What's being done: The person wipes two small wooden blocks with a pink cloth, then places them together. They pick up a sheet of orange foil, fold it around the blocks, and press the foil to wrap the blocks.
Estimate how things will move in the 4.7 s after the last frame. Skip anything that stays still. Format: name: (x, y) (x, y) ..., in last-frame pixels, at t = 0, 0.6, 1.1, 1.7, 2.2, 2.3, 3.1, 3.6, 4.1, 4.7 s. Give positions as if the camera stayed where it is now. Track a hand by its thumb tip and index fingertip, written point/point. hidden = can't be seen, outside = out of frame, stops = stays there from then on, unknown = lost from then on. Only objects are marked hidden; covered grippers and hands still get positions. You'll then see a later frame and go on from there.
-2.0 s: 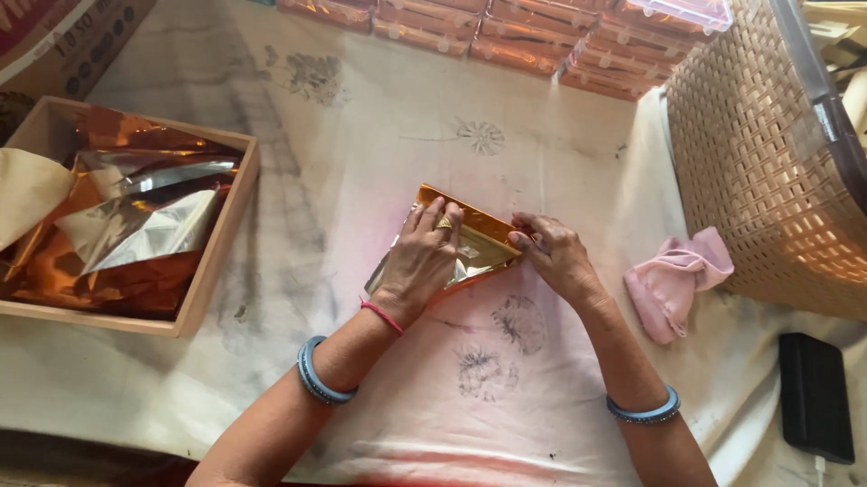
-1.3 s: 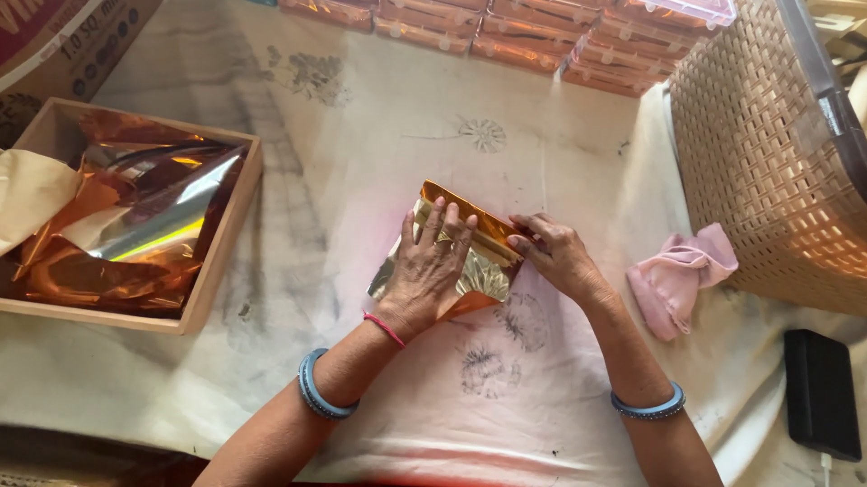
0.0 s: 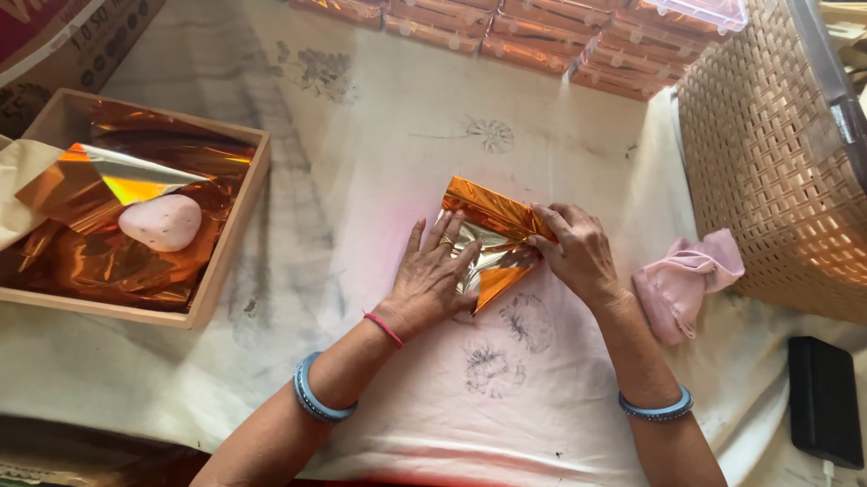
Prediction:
orange foil sheet around wooden blocks: (488, 239) (488, 229) (491, 224) (495, 220) (515, 224) (509, 217) (492, 215) (492, 219) stops
left hand: (475, 294)/(476, 238) (490, 297)/(494, 246) (498, 247)/(492, 235) (491, 226)/(492, 215) (509, 213)/(508, 203) (501, 218)/(497, 210) (510, 302)/(549, 228) (502, 264)/(507, 249) (471, 210)/(479, 214) (473, 217)/(471, 206)

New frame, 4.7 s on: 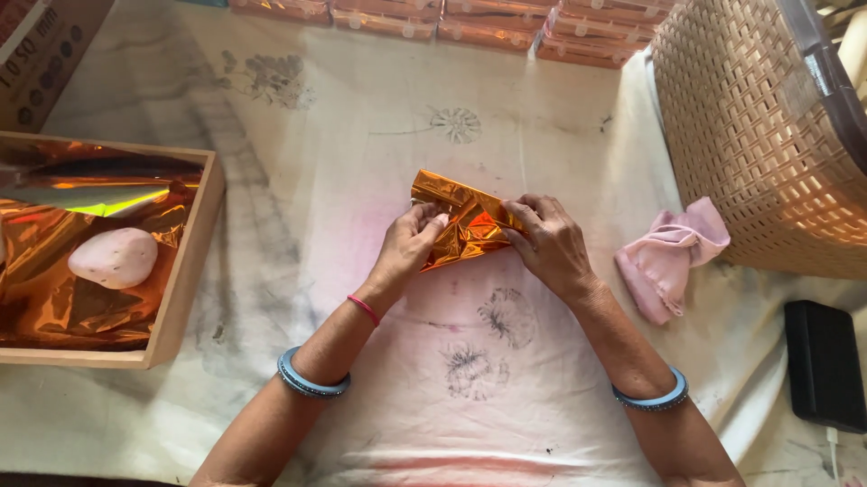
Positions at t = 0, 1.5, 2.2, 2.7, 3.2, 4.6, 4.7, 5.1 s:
orange foil sheet around wooden blocks: (465, 221) (458, 222) (456, 225) (455, 226) (453, 237) (456, 242) (455, 245) (468, 239)
left hand: (442, 217)/(441, 205) (463, 247)/(450, 210) (472, 258)/(464, 223) (474, 272)/(462, 236) (494, 309)/(477, 274) (478, 314)/(484, 305) (478, 313)/(483, 306) (479, 317)/(482, 316)
right hand: (506, 229)/(507, 203) (504, 234)/(503, 210) (503, 235)/(501, 215) (503, 235)/(500, 218) (495, 246)/(497, 218) (489, 258)/(491, 223) (489, 254)/(488, 217) (501, 245)/(498, 211)

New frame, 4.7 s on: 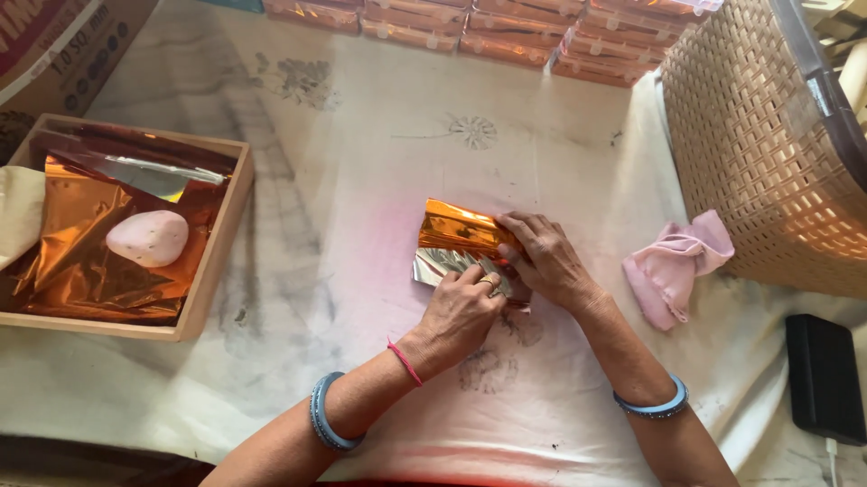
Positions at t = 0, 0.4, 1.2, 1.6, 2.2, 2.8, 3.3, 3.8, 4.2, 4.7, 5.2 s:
orange foil sheet around wooden blocks: (469, 243) (481, 239) (495, 234) (495, 234) (493, 234) (492, 232) (495, 238) (492, 240) (493, 242) (504, 233) (538, 209)
left hand: (488, 310)/(493, 304) (489, 314)/(492, 313) (464, 237)/(472, 211) (461, 238)/(468, 203) (461, 239)/(460, 212) (469, 230)/(463, 202) (459, 244)/(463, 210) (465, 248)/(466, 219) (464, 250)/(462, 222) (451, 224)/(454, 182) (438, 229)/(451, 190)
right hand: (500, 254)/(501, 218) (512, 245)/(512, 213) (513, 245)/(513, 214) (511, 245)/(517, 217) (512, 254)/(519, 214) (516, 249)/(521, 220) (518, 260)/(523, 226) (517, 262)/(524, 231) (515, 268)/(517, 227) (531, 259)/(532, 224) (559, 241)/(569, 208)

